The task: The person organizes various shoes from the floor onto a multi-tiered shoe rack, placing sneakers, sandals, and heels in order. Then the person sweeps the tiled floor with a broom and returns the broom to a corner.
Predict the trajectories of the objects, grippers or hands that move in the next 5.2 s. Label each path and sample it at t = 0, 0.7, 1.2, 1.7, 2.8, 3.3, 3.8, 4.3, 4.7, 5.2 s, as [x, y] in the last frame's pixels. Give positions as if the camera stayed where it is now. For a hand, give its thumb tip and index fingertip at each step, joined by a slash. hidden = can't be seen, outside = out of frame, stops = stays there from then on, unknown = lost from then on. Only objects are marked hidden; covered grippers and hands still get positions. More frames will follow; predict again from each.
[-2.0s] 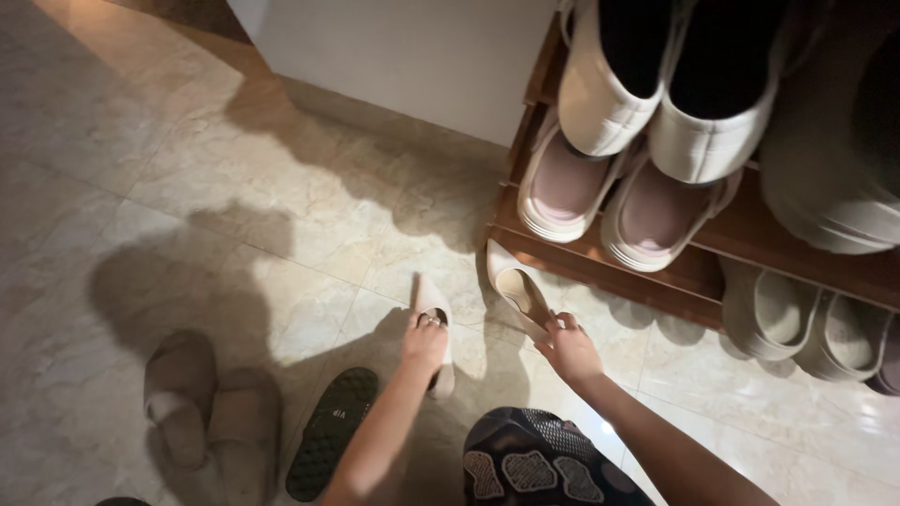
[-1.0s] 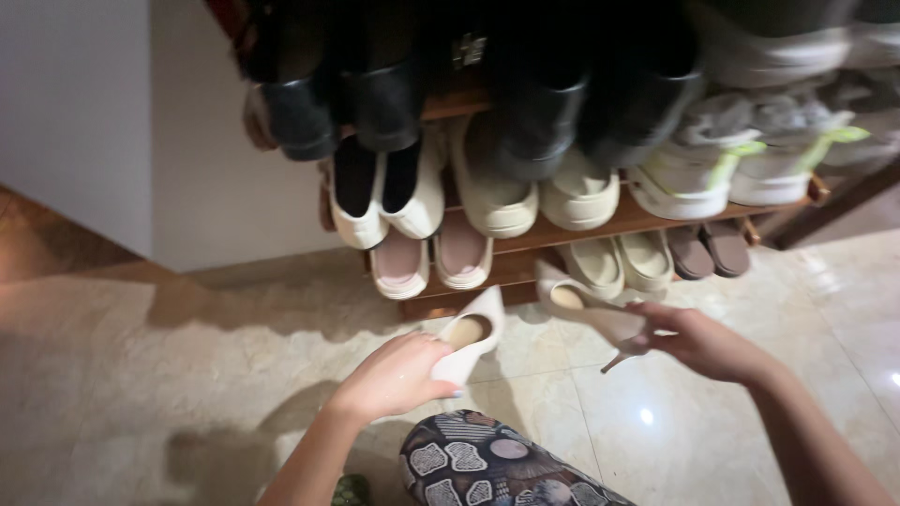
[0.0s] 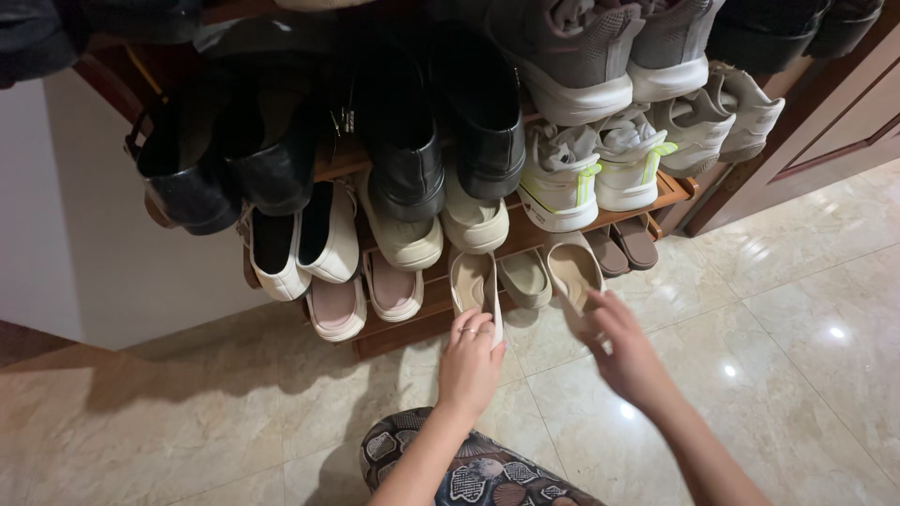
cream high-heeled shoe: [475, 292] [470, 316] [451, 289] [438, 277] [442, 271] [488, 232] stops
cream high-heeled shoe: [575, 281] [579, 283] [608, 283] [541, 245] [517, 254] [554, 224] stops
green translucent slipper: outside outside outside outside outside outside outside outside [343, 464] [343, 446]
left hand: [502, 347]/[492, 332] [455, 342]/[448, 340] [462, 331]/[453, 325] [442, 286]/[438, 279] [457, 286]/[444, 289] [372, 373]/[370, 354] outside outside outside outside
right hand: [584, 335]/[590, 321] [666, 285]/[639, 276] [675, 297]/[657, 293] [568, 247]/[561, 239] [539, 257]/[536, 247] [408, 345]/[396, 338] outside outside [341, 493]/[319, 491] [328, 456]/[323, 454]

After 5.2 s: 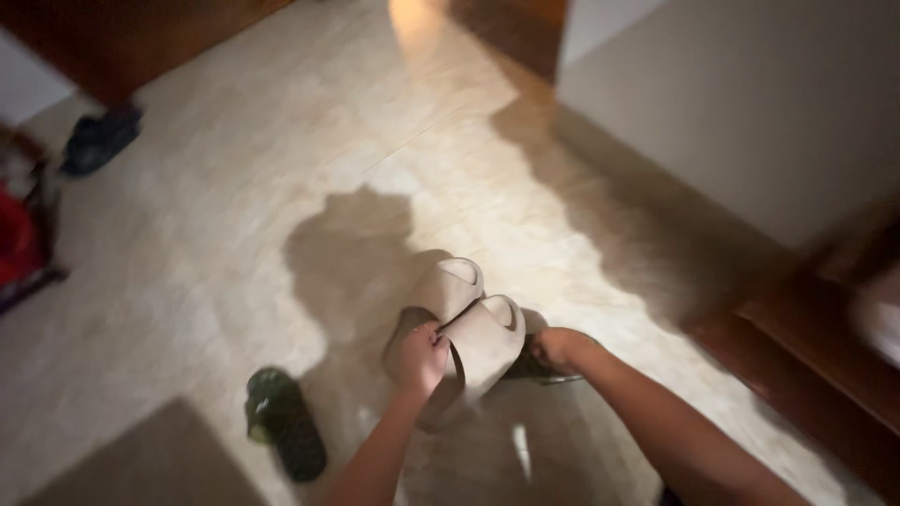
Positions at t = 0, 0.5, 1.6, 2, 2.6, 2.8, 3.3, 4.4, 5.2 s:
beige slide sandal: [433, 309] [713, 413] outside [814, 469] [778, 407] [760, 402] [794, 418] stops
beige slide sandal: [475, 357] outside outside outside outside [866, 469] [822, 456] stops
green translucent slipper: [541, 360] hidden [669, 412] [669, 412] [669, 412] [669, 412] [669, 412] [569, 384] outside
green translucent slipper: [285, 423] hidden hidden hidden hidden hidden hidden [320, 388] outside
left hand: [443, 338]/[438, 329] [719, 414]/[677, 399] outside [874, 458]/[840, 432] [828, 367]/[816, 335] [816, 361]/[807, 330] [723, 376]/[721, 343] [315, 387]/[317, 382] [698, 406]/[683, 357]
right hand: [540, 360]/[536, 351] outside outside outside outside outside [879, 457]/[893, 445] [630, 388]/[629, 402] [792, 451]/[775, 427]

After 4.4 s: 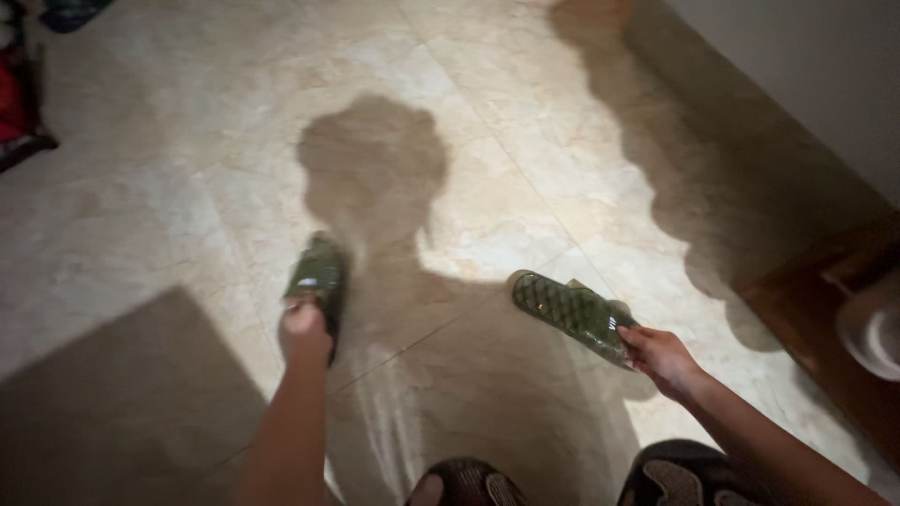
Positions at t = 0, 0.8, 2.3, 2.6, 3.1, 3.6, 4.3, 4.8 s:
green translucent slipper: [577, 316] outside outside hidden outside hidden hidden hidden
green translucent slipper: [318, 292] outside outside outside outside outside outside hidden
left hand: [309, 292]/[312, 288] [718, 349]/[714, 302] [886, 497]/[867, 490] outside/[870, 467] outside/[890, 462] outside unknown
right hand: [625, 328]/[619, 340] [800, 399]/[787, 376] outside outside outside outside unknown

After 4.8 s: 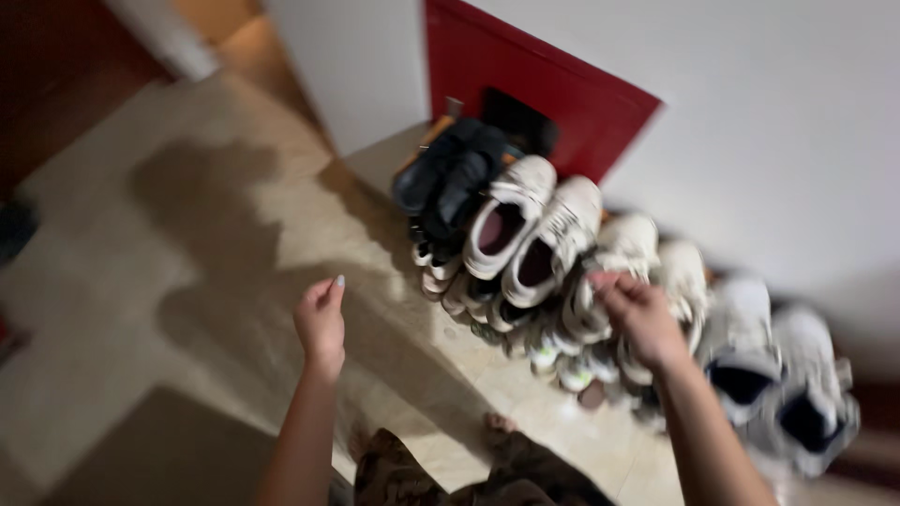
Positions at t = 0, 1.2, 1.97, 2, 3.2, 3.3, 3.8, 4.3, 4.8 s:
left hand: [338, 280]/[339, 285] outside outside outside outside outside outside outside outside
right hand: [599, 280]/[588, 281] outside outside outside outside outside outside outside outside

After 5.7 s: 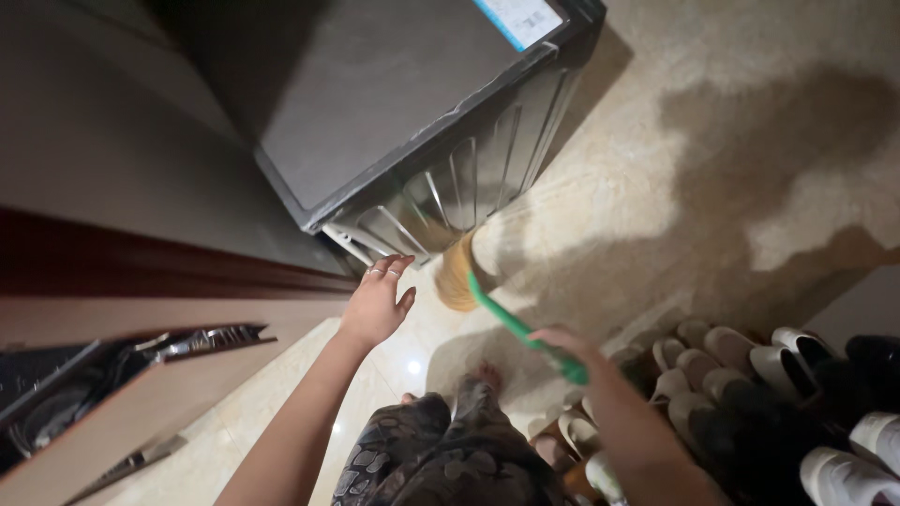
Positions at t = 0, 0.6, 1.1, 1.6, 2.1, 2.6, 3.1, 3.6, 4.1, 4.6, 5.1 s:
straw broom with green handle: [495, 309] [544, 342] [571, 369] outside [581, 345] [573, 357] [629, 308] [683, 297] [696, 320] [726, 229] [651, 205]
left hand: [411, 294]/[408, 258] [539, 157]/[560, 122] [544, 168]/[559, 140] [526, 183]/[538, 169] [552, 187]/[576, 163] [572, 177]/[598, 155] [550, 175]/[576, 149] [549, 195]/[576, 157] [561, 161]/[587, 125] [639, 40]/[638, 16] [622, 30]/[612, 16]
right hand: [531, 339]/[531, 348] [560, 406]/[561, 396] [526, 464]/[556, 443] outside [545, 381]/[538, 380] [540, 352]/[533, 353] [579, 344]/[586, 342] [641, 300]/[636, 302] [640, 339]/[640, 346] [703, 265]/[694, 267] [680, 243]/[677, 251]

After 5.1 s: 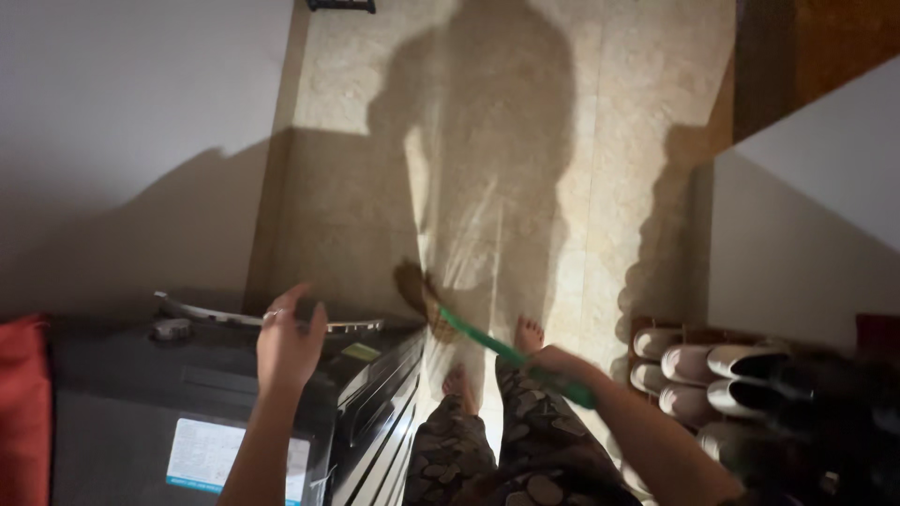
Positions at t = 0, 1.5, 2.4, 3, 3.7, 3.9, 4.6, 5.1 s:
straw broom with green handle: [481, 337] [451, 220] [375, 217] [430, 171] [469, 131] [484, 123] [413, 95] [576, 142]
left hand: [321, 310]/[305, 289] [238, 289]/[219, 274] [213, 258]/[193, 244] [332, 126]/[325, 111] [325, 88]/[327, 74] [330, 82]/[334, 72] [344, 57]/[349, 51] [489, 37]/[496, 32]
right hand: [525, 364]/[527, 370] [479, 250]/[482, 259] [426, 238]/[423, 251] [475, 226]/[473, 220] [480, 169]/[484, 173] [472, 156]/[479, 163] [423, 130]/[418, 139] [551, 174]/[561, 179]

